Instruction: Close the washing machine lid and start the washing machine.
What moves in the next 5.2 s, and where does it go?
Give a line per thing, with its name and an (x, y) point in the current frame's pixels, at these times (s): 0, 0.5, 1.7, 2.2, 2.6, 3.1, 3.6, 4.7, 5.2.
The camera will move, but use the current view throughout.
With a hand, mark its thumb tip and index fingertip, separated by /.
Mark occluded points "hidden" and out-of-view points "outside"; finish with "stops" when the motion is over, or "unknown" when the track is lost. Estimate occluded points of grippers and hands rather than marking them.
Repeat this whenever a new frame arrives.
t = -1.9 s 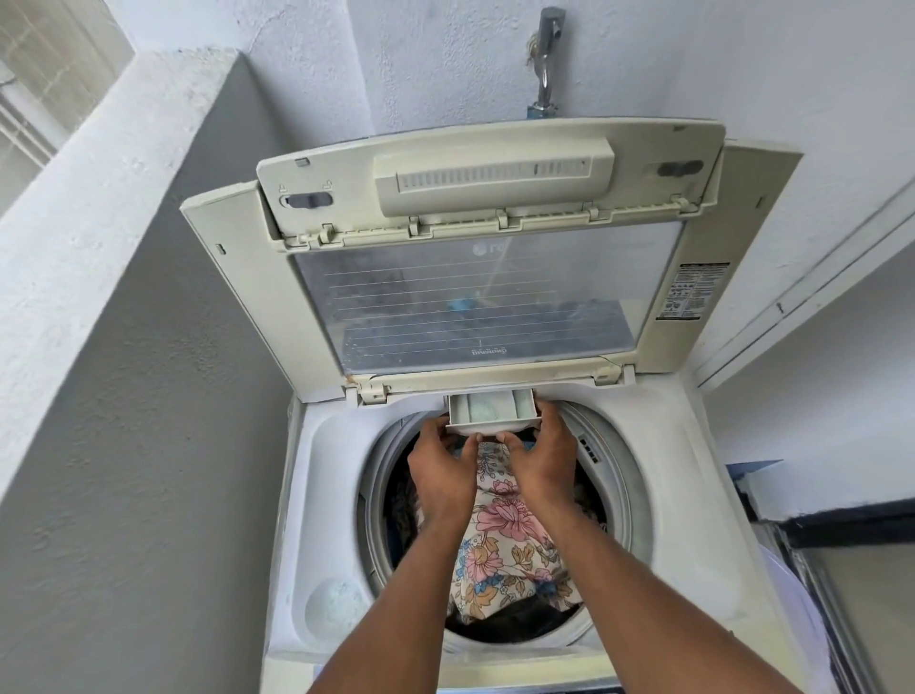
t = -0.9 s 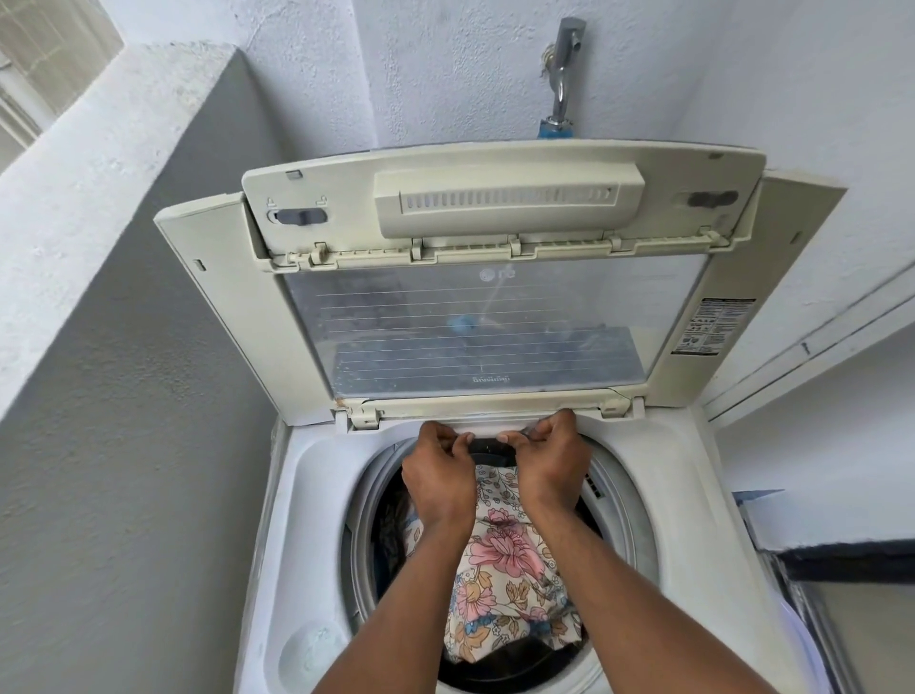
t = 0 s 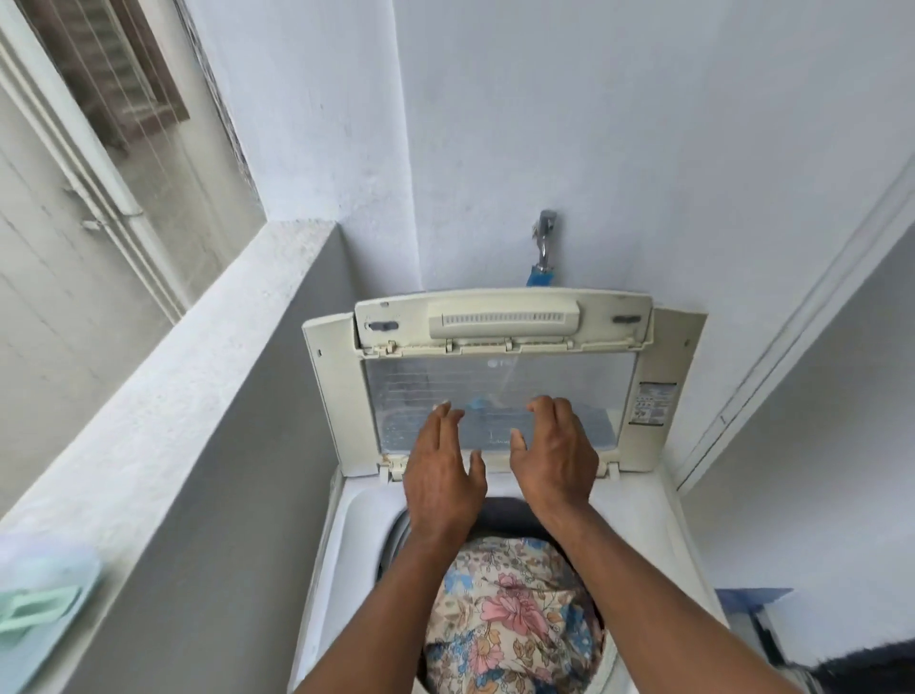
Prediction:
washing machine lid with glass window: (500, 386) (498, 389) (509, 433) (509, 499) (512, 534) (521, 583) (518, 596) (514, 607) (514, 607)
left hand: (477, 455)/(461, 413) (492, 343)/(461, 253) (456, 449)/(477, 388) (465, 555)/(479, 497) (461, 632)/(489, 585) outside/(498, 685) outside outside outside
right hand: (514, 441)/(533, 414) (530, 344)/(550, 266) (551, 432)/(535, 390) (552, 552)/(536, 499) (557, 648)/(533, 601) outside outside outside/(545, 692) outside

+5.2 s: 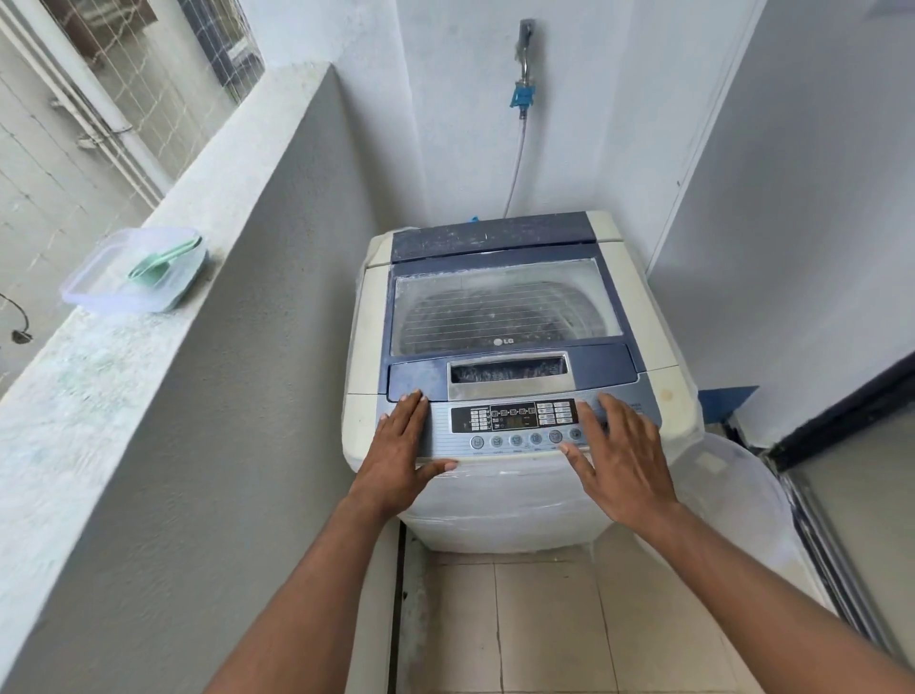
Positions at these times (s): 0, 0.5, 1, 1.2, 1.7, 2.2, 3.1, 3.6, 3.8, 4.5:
right hand: (569, 444)/(588, 416) (605, 456)/(622, 426) (621, 448)/(623, 416) (628, 436)/(617, 404) (639, 433)/(616, 410) (627, 442)/(618, 403) (597, 443)/(587, 420) (506, 469)/(492, 424) (497, 490)/(483, 440) (495, 523)/(486, 463)

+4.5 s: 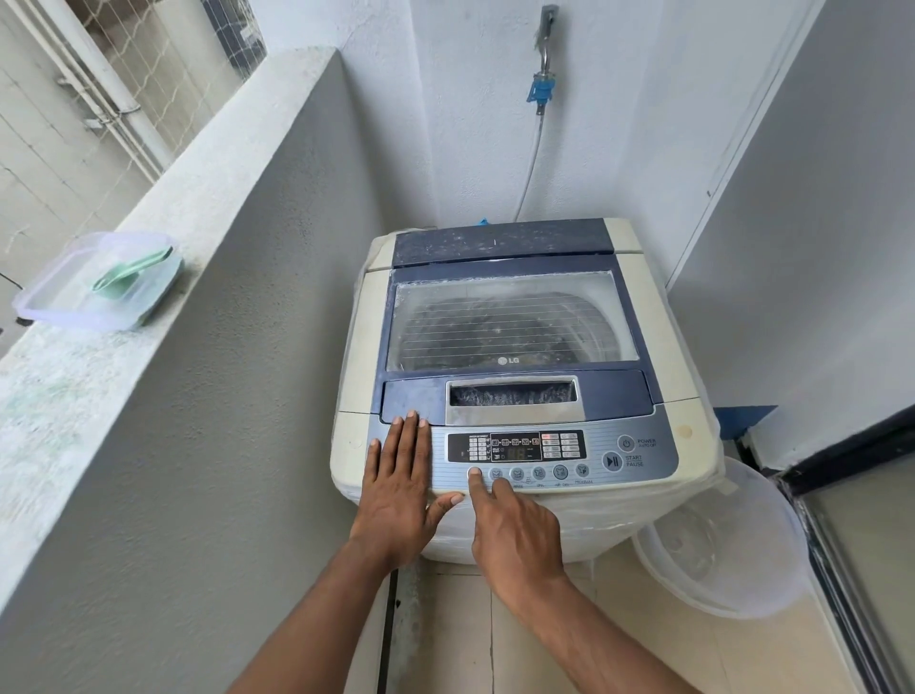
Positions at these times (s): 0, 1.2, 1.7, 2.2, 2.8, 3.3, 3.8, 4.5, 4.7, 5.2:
left hand: (459, 488)/(422, 424) (459, 488)/(421, 423) (472, 482)/(431, 413) (515, 467)/(488, 398) (518, 472)/(492, 410) (521, 480)/(495, 412) (525, 482)/(496, 412) (522, 494)/(473, 404) (514, 495)/(459, 403) (500, 492)/(443, 406)
right hand: (489, 564)/(483, 496) (489, 530)/(476, 475) (498, 499)/(509, 449) (510, 468)/(530, 414) (511, 467)/(530, 416) (510, 474)/(528, 417) (505, 476)/(528, 419) (537, 481)/(558, 434) (560, 487)/(584, 447) (601, 508)/(621, 464)

